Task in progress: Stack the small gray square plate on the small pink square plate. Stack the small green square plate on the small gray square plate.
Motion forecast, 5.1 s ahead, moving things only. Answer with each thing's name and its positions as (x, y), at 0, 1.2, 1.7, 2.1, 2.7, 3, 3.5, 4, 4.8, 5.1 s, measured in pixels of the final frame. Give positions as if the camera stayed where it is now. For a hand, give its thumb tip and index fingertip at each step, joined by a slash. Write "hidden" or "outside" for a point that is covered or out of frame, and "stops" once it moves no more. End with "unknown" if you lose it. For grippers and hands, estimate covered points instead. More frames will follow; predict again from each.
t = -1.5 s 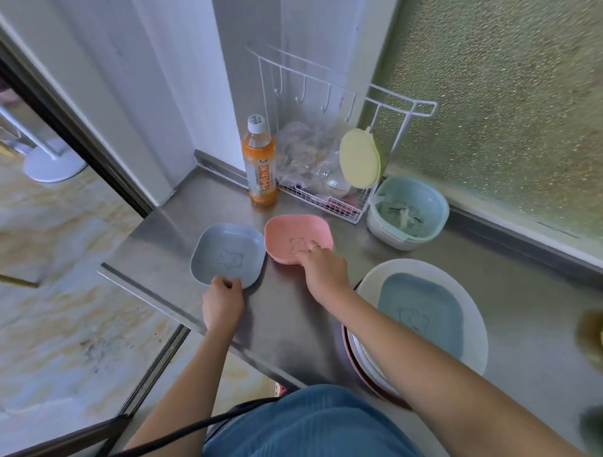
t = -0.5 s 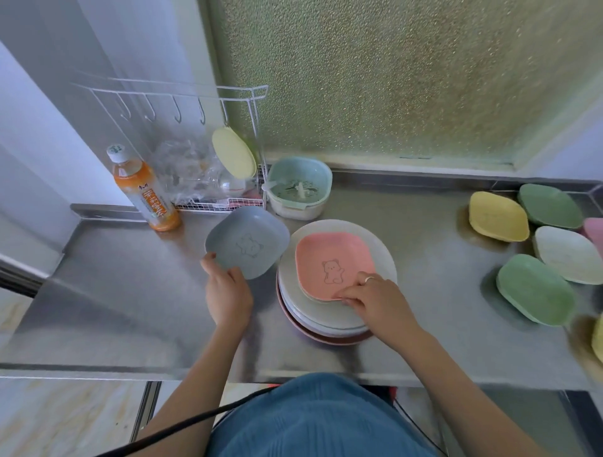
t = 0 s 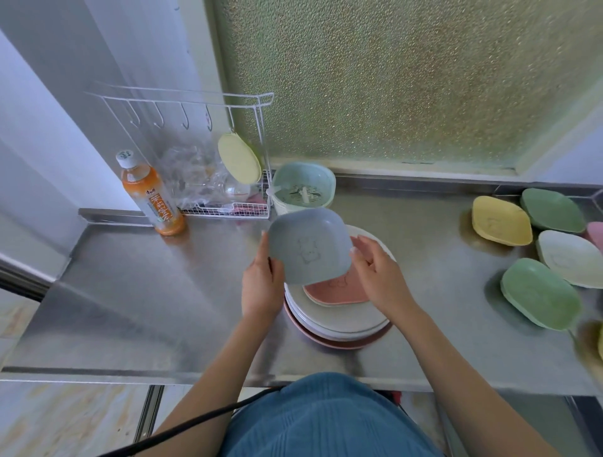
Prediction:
small gray square plate: (310, 246) (337, 269) (338, 269) (361, 266) (453, 256) (458, 256) (462, 256) (462, 256) hidden hidden
small green square plate: (541, 294) (541, 294) (541, 294) (541, 294) (541, 294) (541, 294) (548, 291) (521, 227) (478, 255) (475, 255)
stack of large round plates: (337, 289) (337, 289) (343, 283) (363, 279) (453, 270) (462, 270) stops
left hand: (272, 259)/(265, 228) (302, 272)/(299, 241) (286, 266)/(292, 264) (310, 258)/(316, 255) (405, 252)/(403, 247) (408, 252)/(407, 249) (411, 252)/(401, 240) (438, 247)/(434, 230) (445, 240)/(442, 228) (440, 242)/(438, 230)
right hand: (352, 248)/(354, 234) (376, 268)/(376, 247) (396, 280)/(403, 265) (417, 284)/(418, 268) (507, 269)/(508, 257) (530, 279)/(521, 270) (547, 306)/(534, 292) (535, 263)/(527, 244) (506, 271)/(489, 263) (554, 263)/(551, 251)

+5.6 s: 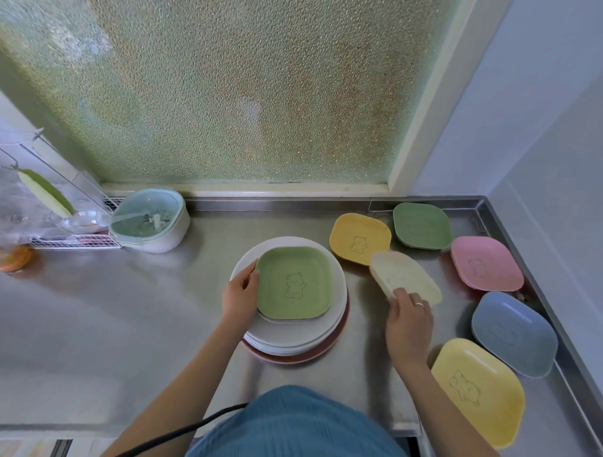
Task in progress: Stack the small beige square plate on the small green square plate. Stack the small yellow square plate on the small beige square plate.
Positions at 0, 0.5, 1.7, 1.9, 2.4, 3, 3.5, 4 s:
small beige square plate: (405, 278) (289, 282) (291, 283) (291, 283) (291, 283) hidden hidden hidden
small yellow square plate: (360, 238) (360, 238) (360, 238) (364, 248) (333, 223) (291, 282) (292, 282) (343, 282)
stack of large round plates: (290, 299) (290, 299) (290, 299) (290, 299) (290, 299) (290, 299) (290, 299) (335, 300)
left hand: (256, 271)/(264, 257) (249, 264)/(266, 273) (249, 271)/(259, 255) (249, 274)/(259, 255) (250, 270)/(261, 252) (255, 261)/(261, 249) (237, 271)/(234, 262) (285, 287)/(288, 265)
right hand: (395, 301)/(393, 296) (310, 318)/(299, 305) (359, 261)/(359, 238) (358, 277)/(355, 274) (335, 254)/(329, 247) (313, 280)/(322, 254) (373, 293)/(380, 271) (418, 354)/(428, 327)

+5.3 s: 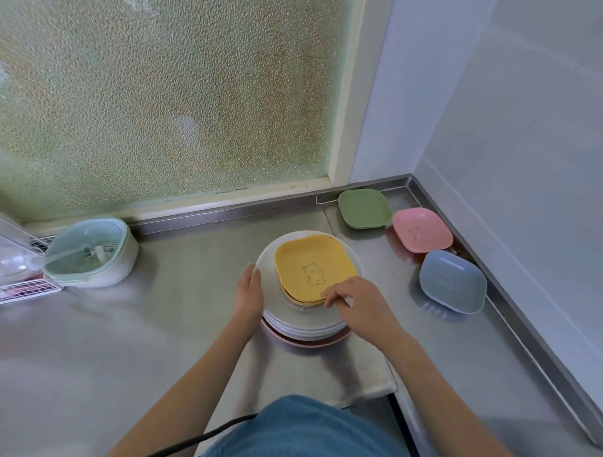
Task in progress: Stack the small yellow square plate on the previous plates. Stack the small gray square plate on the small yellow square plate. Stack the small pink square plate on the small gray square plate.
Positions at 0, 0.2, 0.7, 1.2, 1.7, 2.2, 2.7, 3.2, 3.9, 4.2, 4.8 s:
small blue-gray square plate: (453, 282) (453, 282) (453, 282) (453, 282) (393, 264) (328, 260) (311, 271) (310, 273) (310, 288) stops
small pink square plate: (422, 230) (422, 230) (422, 230) (422, 230) (422, 230) (422, 230) (422, 230) (422, 230) (416, 240) (405, 243) (314, 251)
left hand: (255, 270)/(255, 263) (270, 253)/(262, 244) (282, 265)/(271, 242) (282, 263)/(274, 244) (282, 262)/(276, 243) (276, 254)/(278, 243) (284, 251)/(277, 239) (278, 250)/(287, 252) (276, 254)/(287, 259) (278, 252)/(283, 241) (269, 247)/(277, 239)
right hand: (339, 299)/(326, 305) (338, 281)/(329, 269) (342, 275)/(345, 251) (405, 293)/(422, 287) (393, 280)/(387, 281) (308, 300)/(307, 287) (332, 248)/(341, 222) (336, 250)/(340, 237) (397, 260)/(400, 256) (397, 259)/(396, 257) (336, 283)/(327, 277)

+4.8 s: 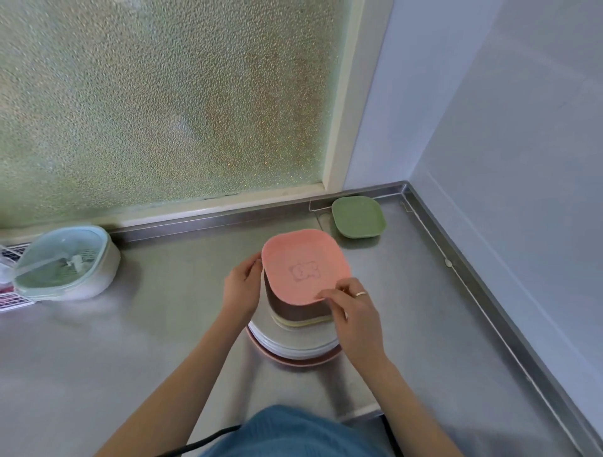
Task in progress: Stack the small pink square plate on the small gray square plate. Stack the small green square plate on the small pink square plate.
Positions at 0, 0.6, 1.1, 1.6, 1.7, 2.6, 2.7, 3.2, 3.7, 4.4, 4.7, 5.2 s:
small pink square plate: (306, 267) (306, 282) (303, 284) (304, 285) (304, 285) (304, 285) (304, 285) hidden hidden hidden hidden hidden
small green square plate: (358, 217) (358, 217) (358, 217) (358, 217) (358, 217) (334, 220) (321, 233) (300, 280) (307, 280) (296, 283) (248, 276) (177, 250)
stack of large round plates: (300, 306) (300, 306) (300, 306) (300, 306) (300, 306) (300, 306) (300, 306) (300, 306) (300, 306) (291, 301) (246, 293) (174, 266)
left hand: (259, 261)/(267, 252) (266, 274)/(273, 254) (276, 274)/(275, 246) (265, 261)/(266, 255) (264, 263)/(268, 257) (267, 265)/(276, 259) (262, 262)/(275, 258) (270, 267)/(272, 250) (270, 273)/(262, 249) (251, 326)/(226, 298) (196, 323)/(177, 295) (122, 297)/(105, 270)
right hand: (329, 301)/(320, 294) (327, 299)/(319, 288) (326, 272)/(337, 246) (350, 239)/(356, 227) (350, 248)/(356, 229) (331, 244)/(328, 246) (318, 264)/(312, 262) (315, 284)/(314, 258) (338, 272)/(343, 253) (340, 281)/(334, 272) (296, 274)/(294, 265) (223, 246)/(222, 240)

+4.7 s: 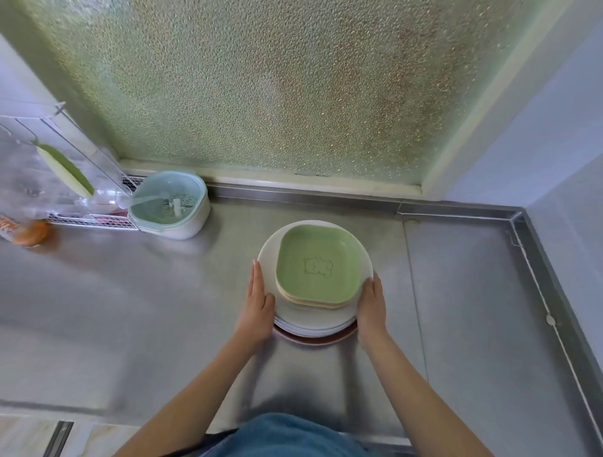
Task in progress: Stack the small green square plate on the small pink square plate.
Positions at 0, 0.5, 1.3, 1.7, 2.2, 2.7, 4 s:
small green square plate: (319, 264) (258, 216) (253, 216) (255, 216) (248, 208) stops
stack of large round plates: (315, 281) (254, 232) (246, 230) (240, 227) stops
left hand: (265, 295)/(254, 264) (206, 249)/(197, 220) (200, 247)/(190, 217) (198, 234)/(183, 220) (199, 204)/(196, 198) (204, 200)/(206, 188) (206, 190)/(217, 181)
right hand: (371, 279)/(369, 268) (303, 227)/(303, 220) (299, 229)/(301, 223) (294, 193)/(296, 186) (299, 199)/(284, 208) (275, 199)/(270, 191) (278, 190)/(265, 184)

